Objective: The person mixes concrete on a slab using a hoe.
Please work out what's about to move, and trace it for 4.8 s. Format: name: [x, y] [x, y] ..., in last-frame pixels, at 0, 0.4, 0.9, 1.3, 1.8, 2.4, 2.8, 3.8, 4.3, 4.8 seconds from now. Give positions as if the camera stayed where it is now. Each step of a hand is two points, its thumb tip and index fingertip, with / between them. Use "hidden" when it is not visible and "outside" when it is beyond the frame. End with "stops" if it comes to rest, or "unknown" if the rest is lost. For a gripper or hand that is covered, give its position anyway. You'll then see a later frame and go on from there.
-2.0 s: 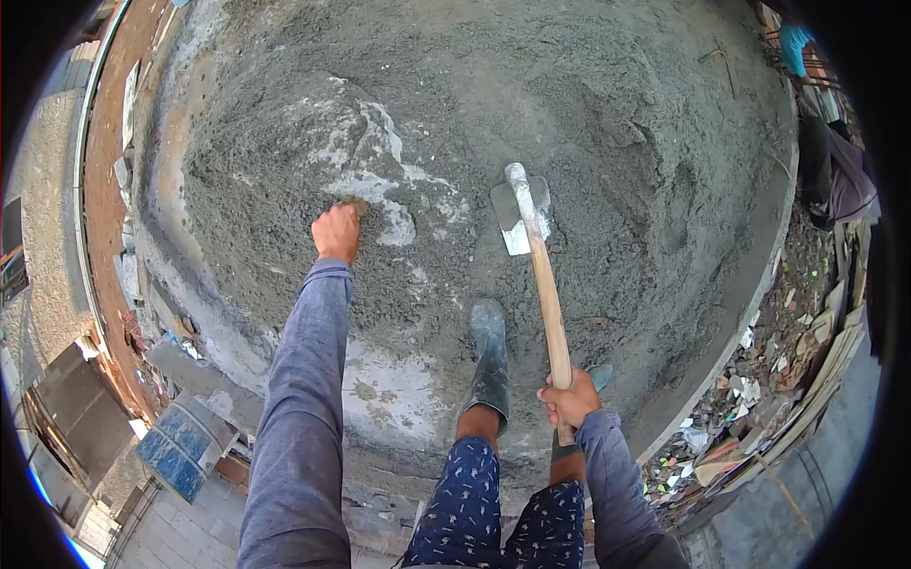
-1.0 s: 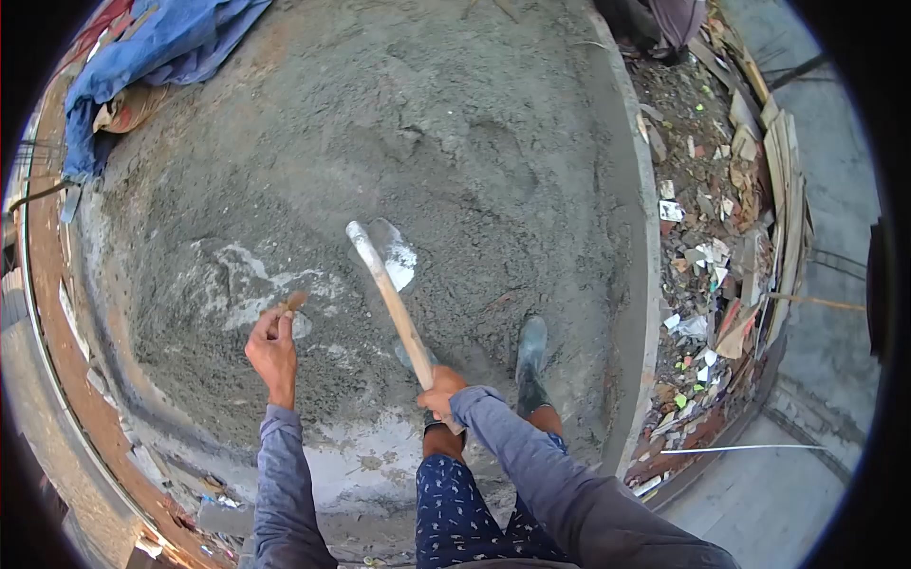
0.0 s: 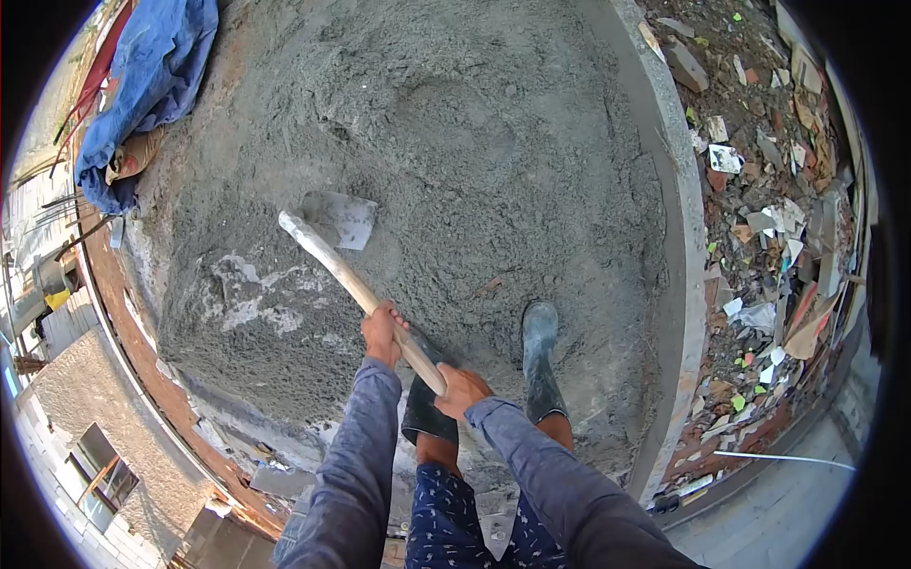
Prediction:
hoe with wooden handle: [356, 287] [398, 255] [390, 289] [231, 386] [101, 409] [230, 377] [214, 402] [227, 392] [131, 350] [225, 387]
left hand: [391, 302]/[391, 305] [440, 282]/[439, 287] [441, 314]/[441, 321] [261, 380]/[269, 380] [88, 407]/[92, 406] [246, 371]/[247, 370] [240, 414]/[239, 414] [251, 426]/[252, 420] [133, 355]/[131, 348] [242, 401]/[241, 395]
right hand: [437, 399]/[441, 370] [484, 383]/[491, 358] [410, 428]/[438, 414] [302, 566]/[307, 543] [211, 436]/[201, 420] [299, 463]/[302, 450] [332, 470]/[331, 449] [267, 483]/[273, 473] [199, 419]/[202, 410] [269, 484]/[272, 478]

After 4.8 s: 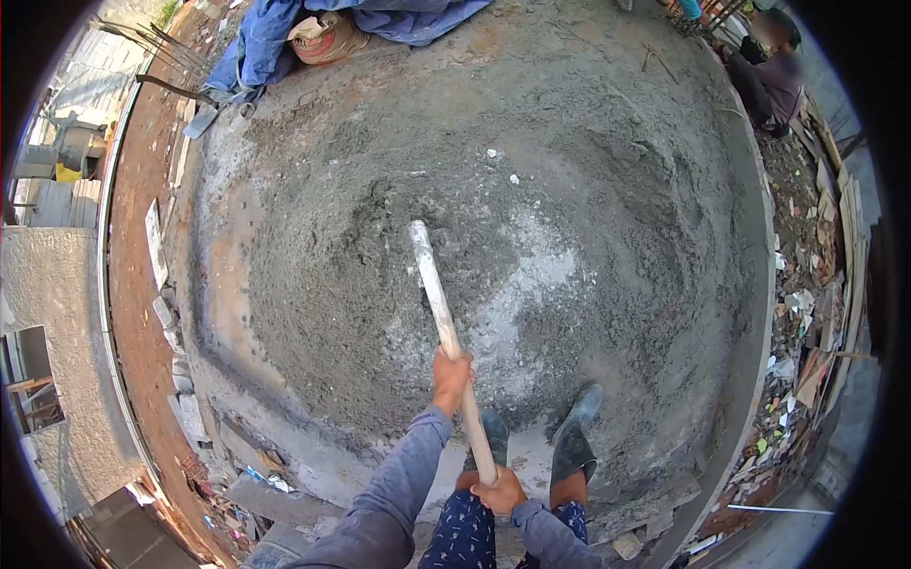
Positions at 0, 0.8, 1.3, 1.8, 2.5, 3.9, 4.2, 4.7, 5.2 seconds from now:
hoe with wooden handle: [446, 330] [514, 265] [489, 398] [491, 181] [517, 301] [585, 196] [593, 243] [567, 354] [443, 411]
left hand: [469, 356]/[460, 350] [530, 287]/[521, 284] [512, 437]/[502, 430] [520, 225]/[503, 210] [522, 314]/[513, 303] [576, 220]/[564, 210] [591, 263]/[576, 253] [573, 363]/[562, 360] [484, 419]/[460, 419]
right hand: [475, 488]/[478, 480] [498, 411]/[501, 408] [496, 559]/[507, 542] [506, 362]/[521, 350] [480, 419]/[488, 415] [593, 303]/[597, 295] [593, 366]/[598, 358] [542, 460]/[547, 451] [579, 518]/[581, 495]

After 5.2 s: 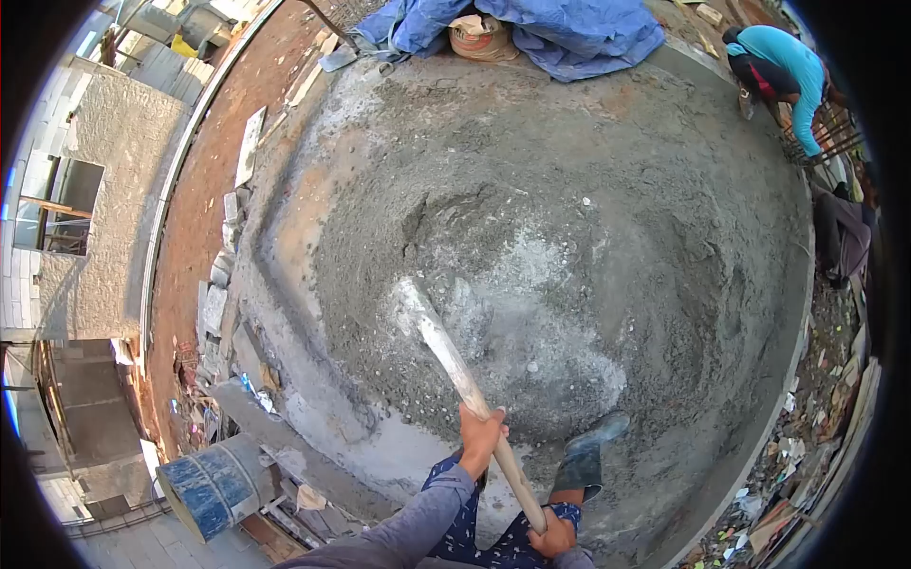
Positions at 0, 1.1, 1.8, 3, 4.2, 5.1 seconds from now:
hoe with wooden handle: [467, 388] [427, 358] [487, 318] [549, 366] [270, 196] [512, 355]
left hand: [498, 407]/[478, 400] [453, 379]/[445, 377] [507, 336]/[499, 337] [551, 379]/[544, 381] [309, 214]/[295, 215] [556, 409]/[549, 405]
right hand: [529, 529]/[540, 510] [482, 487]/[491, 475] [521, 454]/[525, 437] [489, 434]/[491, 434] [380, 359]/[384, 335] [542, 498]/[549, 486]

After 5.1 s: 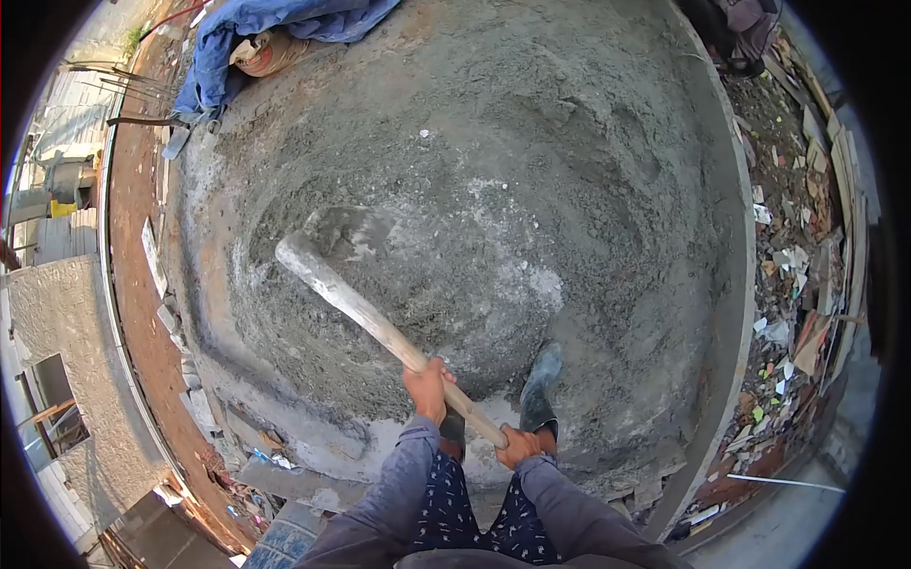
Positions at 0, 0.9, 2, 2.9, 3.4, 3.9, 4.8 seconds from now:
hoe with wooden handle: [377, 327] [596, 269] [352, 390] [429, 190] [585, 226] [521, 281] [330, 337]
left hand: [440, 360]/[432, 359] [609, 287]/[602, 284] [385, 421]/[375, 417] [512, 248]/[493, 252] [600, 251]/[593, 249] [526, 306]/[520, 306] [380, 387]/[367, 378]
right hand: [498, 445]/[502, 430] [567, 382]/[580, 376] [404, 539]/[411, 519] [510, 386]/[517, 375] [569, 344]/[578, 337] [472, 390]/[474, 392] [409, 490]/[413, 471]

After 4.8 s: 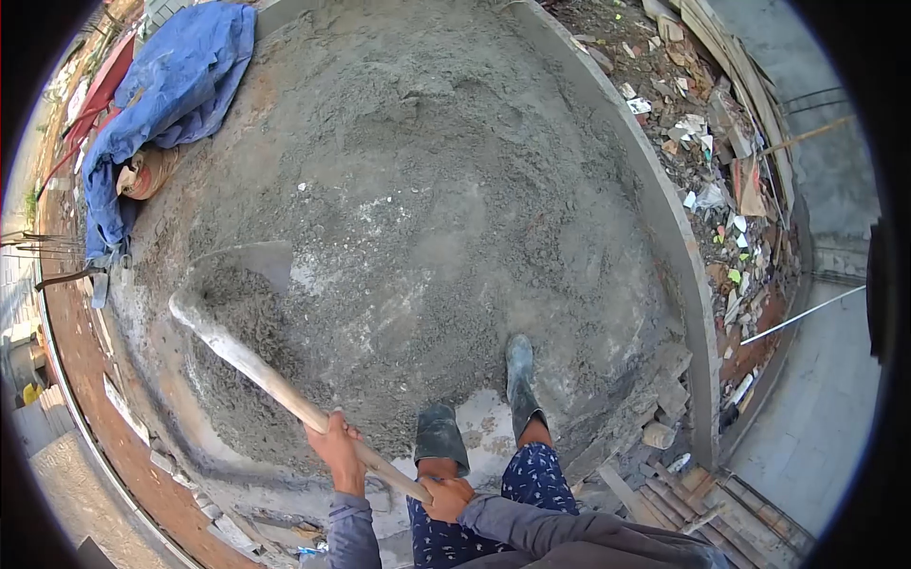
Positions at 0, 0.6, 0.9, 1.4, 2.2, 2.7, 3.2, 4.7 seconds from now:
hoe with wooden handle: [279, 390] [522, 241] [474, 253] [472, 255] [500, 276] [544, 253] [434, 360] [517, 332]
left hand: [340, 414]/[325, 412] [552, 280]/[536, 277] [484, 269]/[473, 266] [484, 272]/[473, 270] [519, 294]/[504, 291] [554, 265]/[545, 262] [438, 367]/[431, 365] [516, 356]/[505, 349]
right hand: [424, 504]/[420, 484] [548, 411]/[539, 404] [539, 280]/[532, 283] [520, 228]/[529, 220] [534, 390]/[537, 382] [537, 352]/[544, 349] [434, 462]/[439, 473] [487, 414]/[484, 415]

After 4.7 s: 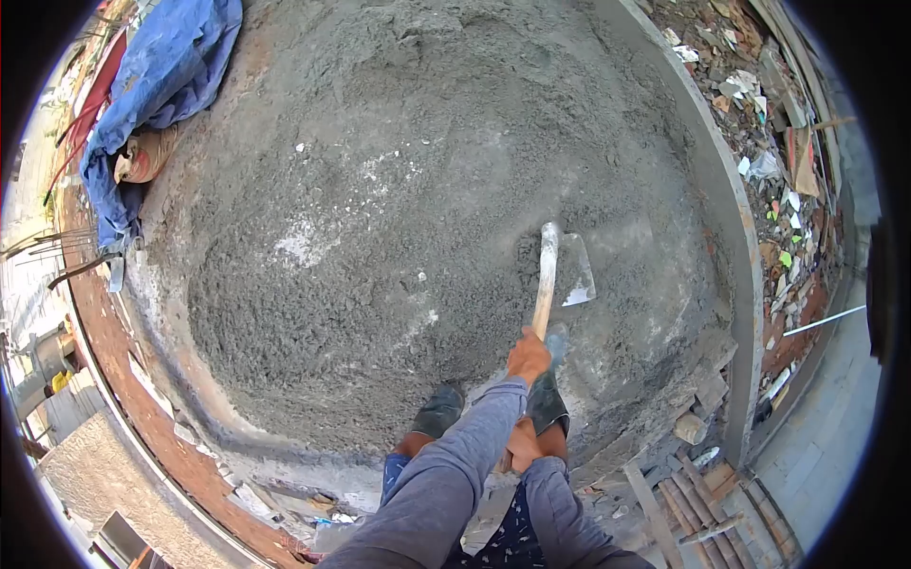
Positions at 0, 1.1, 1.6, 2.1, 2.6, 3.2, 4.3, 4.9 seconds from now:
hoe with wooden handle: [541, 316] [189, 450] [103, 392] [301, 396] [172, 374] [370, 393] [309, 409] [286, 393]
left hand: [539, 345]/[527, 335] [198, 439]/[203, 446] [103, 385]/[107, 390] [321, 403]/[321, 403] [183, 374]/[184, 377] [389, 412]/[385, 411] [332, 424]/[329, 423] [308, 385]/[311, 388]
right hand: [495, 419]/[492, 418] [335, 494]/[327, 474] [216, 436]/[211, 416] [419, 499]/[425, 479] [300, 439]/[299, 418] [486, 510]/[493, 494] [445, 503]/[448, 486] [367, 470]/[371, 452]

